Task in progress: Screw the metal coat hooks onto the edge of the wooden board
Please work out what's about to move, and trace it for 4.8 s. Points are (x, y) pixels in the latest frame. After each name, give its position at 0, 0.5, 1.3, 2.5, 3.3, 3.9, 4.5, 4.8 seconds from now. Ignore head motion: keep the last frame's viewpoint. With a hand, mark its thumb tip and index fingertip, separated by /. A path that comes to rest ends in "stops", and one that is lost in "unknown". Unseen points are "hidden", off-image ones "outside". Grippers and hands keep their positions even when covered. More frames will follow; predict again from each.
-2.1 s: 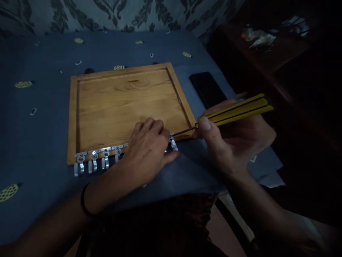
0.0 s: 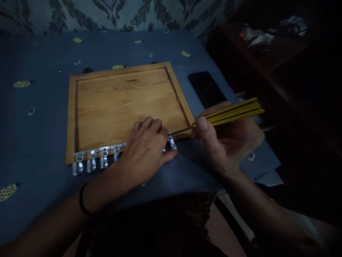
yellow and black screwdriver: (221, 116) (216, 119) hidden (207, 90) (145, 101) (157, 107) stops
left hand: (172, 149)/(164, 139) (172, 149)/(165, 138) (173, 150)/(164, 138) (173, 150)/(164, 139) (181, 153)/(166, 140) (183, 149)/(172, 140) (184, 148)/(172, 141) (179, 153)/(166, 141)
right hand: (193, 117)/(196, 126) (177, 125)/(195, 130) unknown

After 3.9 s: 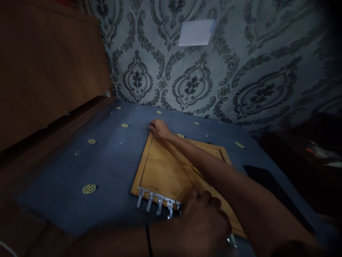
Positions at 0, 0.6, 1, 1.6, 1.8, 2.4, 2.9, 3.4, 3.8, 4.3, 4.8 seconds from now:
small metal screw: hidden hidden hidden (247, 219) (242, 227) (232, 228) (231, 228) (231, 226) hidden hidden hidden
left hand: (240, 253)/(222, 229) (241, 253)/(222, 231) (236, 256)/(217, 226) (228, 251)/(215, 226) (230, 251)/(216, 228) (232, 249)/(220, 229) (230, 245)/(221, 230) (231, 246)/(220, 230) (230, 248)/(221, 231) (231, 246)/(221, 230) (234, 248)/(220, 230)

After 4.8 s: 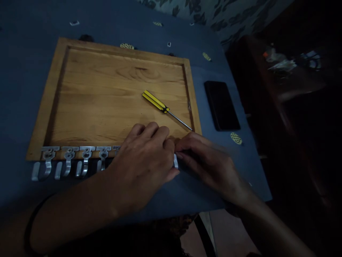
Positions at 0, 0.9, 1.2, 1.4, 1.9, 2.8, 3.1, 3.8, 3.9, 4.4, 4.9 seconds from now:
yellow and black screwdriver: (165, 109) (165, 109) (165, 109) (165, 109) (165, 109) (261, 92) (276, 133) (278, 134) (279, 133) (262, 134) (268, 135)
left hand: (176, 163)/(165, 153) (175, 164)/(165, 154) (175, 163)/(166, 153) (174, 164)/(165, 154) (174, 166)/(167, 153) (171, 164)/(164, 151) (169, 162)/(164, 150) (170, 164)/(165, 149) (169, 164)/(164, 149) (168, 163)/(164, 151) (167, 162)/(165, 150)
right hand: (175, 152)/(173, 157) (175, 154)/(166, 154) (175, 155)/(170, 151) (177, 153)/(174, 152) (186, 136)/(183, 134) (234, 95)/(239, 89) (265, 133)/(266, 123) (259, 137)/(257, 128) (258, 136)/(258, 126) (238, 137)/(256, 129) (242, 136)/(256, 128)

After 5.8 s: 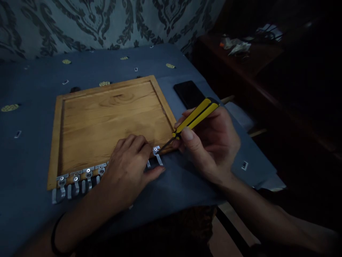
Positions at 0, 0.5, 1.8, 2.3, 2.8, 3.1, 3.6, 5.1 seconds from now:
yellow and black screwdriver: (191, 124) (194, 121) (177, 133) (169, 138) (169, 143) (174, 145) (174, 147) (187, 143)
left hand: (157, 163)/(153, 153) (157, 163)/(153, 153) (165, 165)/(156, 158) stops
right hand: (179, 128)/(186, 124) (182, 127)/(189, 123) (169, 141)/(167, 121) (160, 146)/(165, 125) (154, 144)/(163, 138) (169, 145)/(163, 131) (163, 149)/(162, 139) (170, 141)/(175, 137)

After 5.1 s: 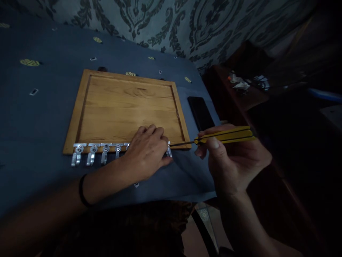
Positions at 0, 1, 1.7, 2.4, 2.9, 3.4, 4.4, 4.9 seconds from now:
yellow and black screwdriver: (218, 138) (213, 141) (227, 138) (211, 137) (210, 139) (235, 140) (211, 136) (210, 138)
right hand: (202, 134)/(204, 133) (194, 140)/(198, 139) (206, 133)/(206, 133) (193, 135)/(194, 134) (192, 137)/(194, 136) (209, 138)/(208, 138) (200, 137)/(199, 124) (196, 136)/(203, 134)

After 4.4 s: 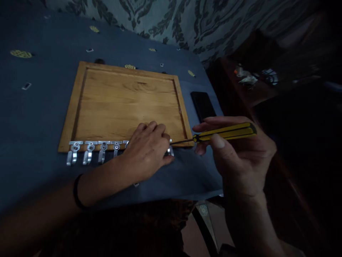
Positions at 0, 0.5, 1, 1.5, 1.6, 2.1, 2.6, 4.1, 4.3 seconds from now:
yellow and black screwdriver: (218, 134) (217, 136) (251, 134) (220, 135) (220, 134) (215, 132) (217, 135) stops
right hand: (206, 135)/(205, 121) (201, 134)/(208, 132) (234, 132)/(231, 125) (207, 132)/(208, 128) (207, 132)/(207, 128) (202, 132)/(205, 129) (198, 135)/(209, 117) (199, 133)/(207, 135) (199, 133)/(205, 131)

